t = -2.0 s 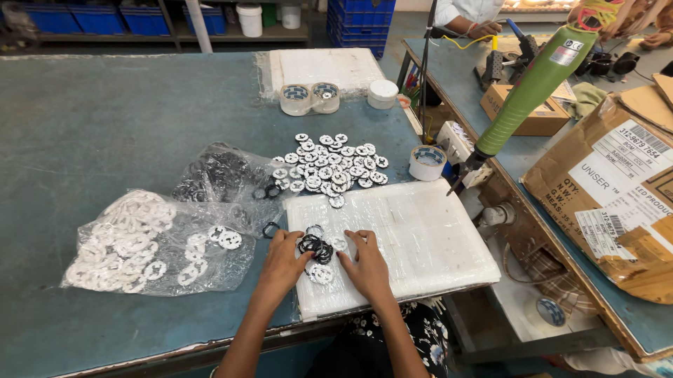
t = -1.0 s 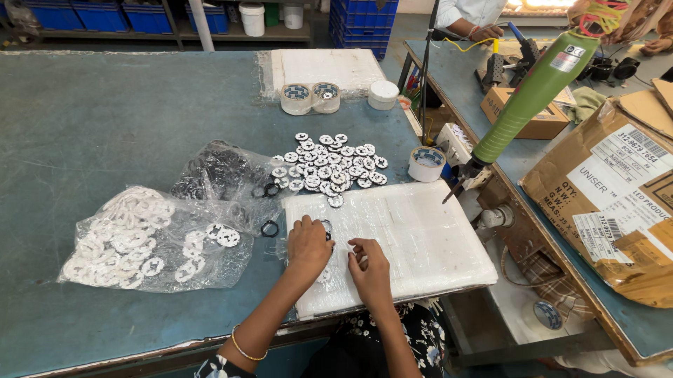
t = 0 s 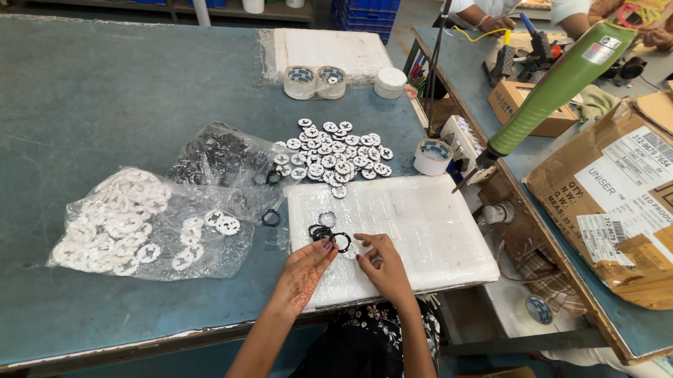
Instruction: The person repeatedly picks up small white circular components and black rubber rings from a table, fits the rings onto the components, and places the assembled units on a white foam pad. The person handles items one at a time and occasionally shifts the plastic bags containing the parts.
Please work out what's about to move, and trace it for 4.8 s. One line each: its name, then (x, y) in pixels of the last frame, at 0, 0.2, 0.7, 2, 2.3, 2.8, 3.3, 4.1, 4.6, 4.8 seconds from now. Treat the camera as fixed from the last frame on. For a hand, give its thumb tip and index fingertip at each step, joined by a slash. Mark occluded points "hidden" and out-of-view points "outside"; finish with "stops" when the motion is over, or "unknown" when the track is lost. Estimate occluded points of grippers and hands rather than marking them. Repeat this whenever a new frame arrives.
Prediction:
white slotted plastic disc: (360, 249) (355, 250) (353, 253) (344, 264) (335, 268) (337, 268) (339, 271) (347, 272) (345, 270) (332, 239)
black rubber ring: (341, 243) (336, 244) (332, 254) (330, 268) (337, 272) (340, 273) (342, 276) (345, 274) (343, 272) (330, 242)
left hand: (326, 248)/(332, 246) (325, 246)/(331, 245) (319, 251)/(331, 249) (318, 257)/(323, 257) (325, 268)/(338, 254) (326, 271)/(340, 257) (335, 273)/(344, 262) (341, 276)/(346, 268) (340, 270)/(338, 268) (330, 234)/(330, 234)
right hand: (358, 258)/(354, 235) (347, 261)/(359, 240) (350, 265)/(361, 241) (347, 279)/(354, 257) (338, 285)/(345, 258) (342, 286)/(348, 260) (342, 289)/(347, 264) (350, 277)/(350, 273) (347, 273)/(348, 270) (355, 256)/(355, 241)

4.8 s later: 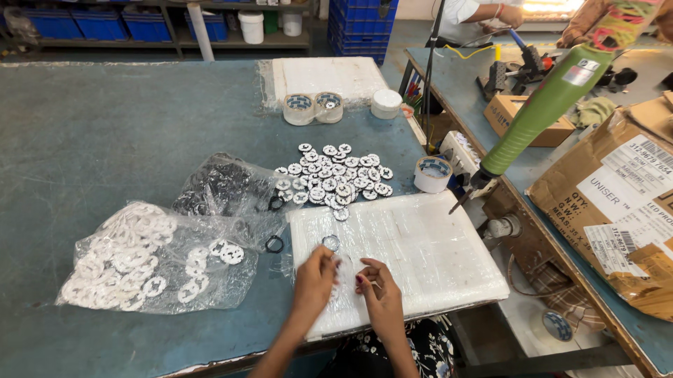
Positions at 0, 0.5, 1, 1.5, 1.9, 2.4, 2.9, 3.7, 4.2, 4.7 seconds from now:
white slotted plastic disc: (335, 265) (316, 193) hidden hidden hidden hidden hidden hidden hidden hidden
black rubber ring: (335, 265) (316, 194) hidden hidden hidden hidden hidden hidden hidden hidden
white slotted plastic disc: hidden (328, 292) (333, 291) (338, 288) (357, 272) (357, 271) (359, 273) (343, 285) (355, 284) (352, 287)
black rubber ring: hidden hidden (323, 256) (325, 254) (313, 253) (309, 253) (319, 271) (332, 280) (346, 295) (347, 303)
left hand: (335, 257)/(335, 256) (330, 193)/(311, 180) (327, 267)/(316, 247) (330, 257)/(322, 248) (310, 256)/(320, 246) (302, 261)/(307, 237) (313, 275)/(314, 251) (329, 285)/(322, 263) (340, 292)/(343, 280) (340, 301)/(350, 294)
right hand: (361, 278)/(361, 262) (356, 275)/(356, 264) (333, 304)/(340, 280) (335, 301)/(345, 278) (351, 280)/(362, 264) (353, 282)/(364, 258) (350, 280)/(365, 264) (348, 296)/(346, 281) (355, 297)/(357, 272) (352, 301)/(355, 276)

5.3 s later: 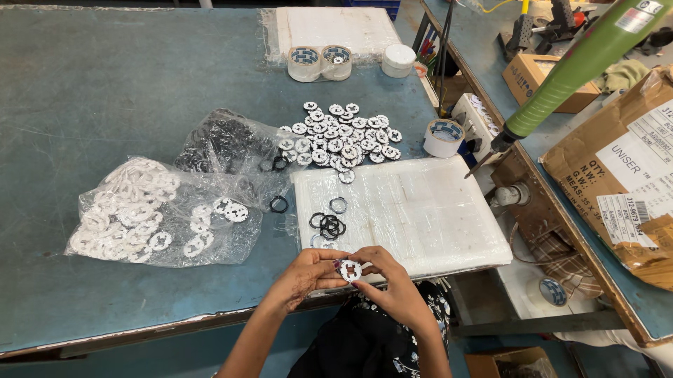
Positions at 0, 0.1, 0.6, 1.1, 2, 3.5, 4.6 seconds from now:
white slotted plastic disc: (350, 271) (350, 272) (349, 277) (348, 279) (344, 276) (336, 231) hidden
black rubber ring: (346, 269) (347, 271) (346, 277) (347, 279) (345, 275) (336, 231) hidden
left hand: (335, 262)/(348, 257) (334, 265)/(347, 261) (337, 271)/(350, 264) (336, 273)/(351, 261) (334, 279)/(343, 257) (334, 222)/(336, 219) (321, 230)/(316, 210)
right hand: (351, 283)/(348, 257) (352, 284)/(347, 257) (355, 294)/(346, 266) (353, 292)/(347, 266) (356, 274)/(351, 265) (371, 248)/(371, 236) (332, 264)/(347, 239)

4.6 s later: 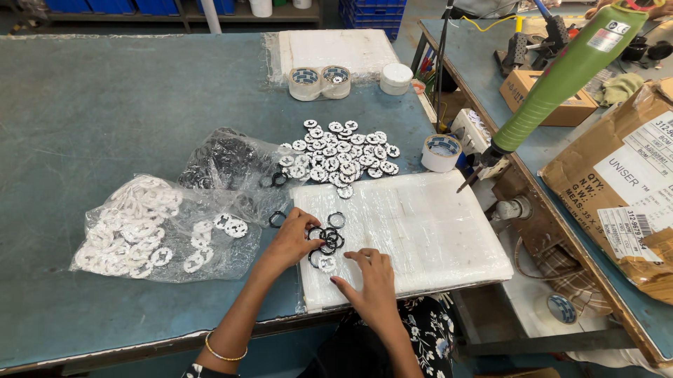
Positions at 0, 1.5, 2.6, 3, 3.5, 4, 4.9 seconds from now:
white slotted plastic disc: (327, 264) (366, 259) (363, 260) (363, 262) (357, 269) (339, 276) (347, 282)
black rubber ring: (316, 234) (329, 267) (324, 267) (327, 267) (332, 271) (337, 275) (345, 279)
left hand: (323, 245)/(317, 225) (317, 251)/(332, 253) (314, 255)/(324, 251) (314, 255)/(332, 249) (319, 259)/(338, 254) (323, 266)/(338, 261) (343, 276)/(356, 265)
right hand: (333, 279)/(347, 255) (364, 264)/(379, 242) (368, 279)/(363, 243) (362, 279)/(366, 245) (349, 280)/(363, 259) (331, 289)/(347, 263) (345, 293)/(358, 271)

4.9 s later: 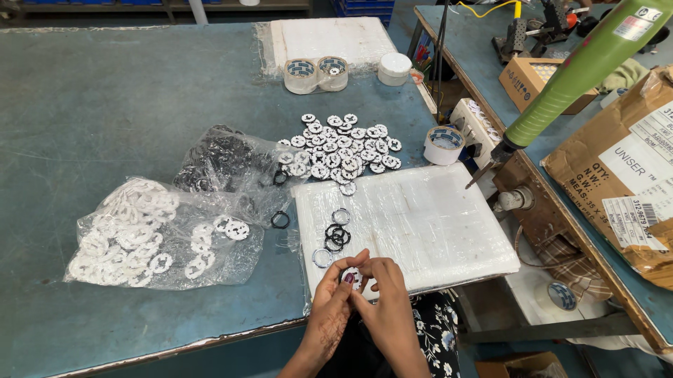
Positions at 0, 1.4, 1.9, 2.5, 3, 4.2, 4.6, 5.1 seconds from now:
white slotted plastic disc: (352, 279) (354, 280) (350, 280) (347, 285) (344, 287) (358, 288) (352, 290) (324, 246)
black rubber ring: (350, 277) (354, 277) (350, 278) (347, 283) (344, 285) (358, 286) (351, 288) (324, 246)
left hand: (348, 274)/(360, 261) (349, 280)/(348, 274) (346, 285)/(344, 281) (343, 283)/(342, 279) (339, 282)/(340, 280) (344, 297)/(349, 282) (343, 295)/(342, 289) (321, 241)/(321, 235)
right hand: (350, 291)/(362, 269) (360, 281)/(364, 281) (358, 283)/(353, 278) (354, 287)/(350, 283) (350, 286)/(349, 287) (365, 285)/(360, 287) (360, 288)/(356, 289) (379, 247)/(374, 244)

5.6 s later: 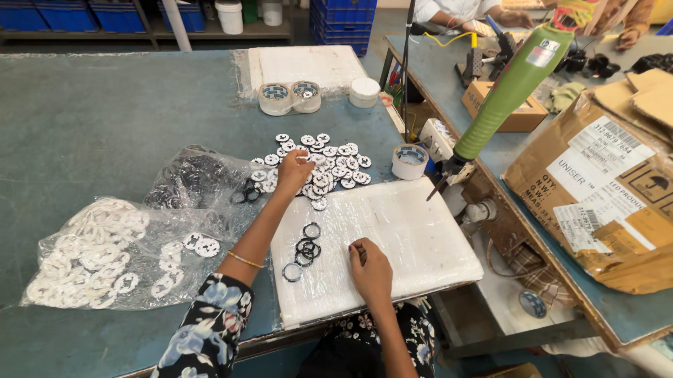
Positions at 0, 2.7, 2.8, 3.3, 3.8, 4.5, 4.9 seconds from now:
handful of black rubber rings: hidden hidden hidden (207, 172) (202, 169) (261, 205) (272, 233)
right hand: (353, 249)/(354, 248) (367, 242)/(368, 240) (362, 240)/(362, 237) (249, 201)/(241, 180) (185, 199)/(172, 147) (270, 222)/(252, 213) (288, 243)/(271, 231)

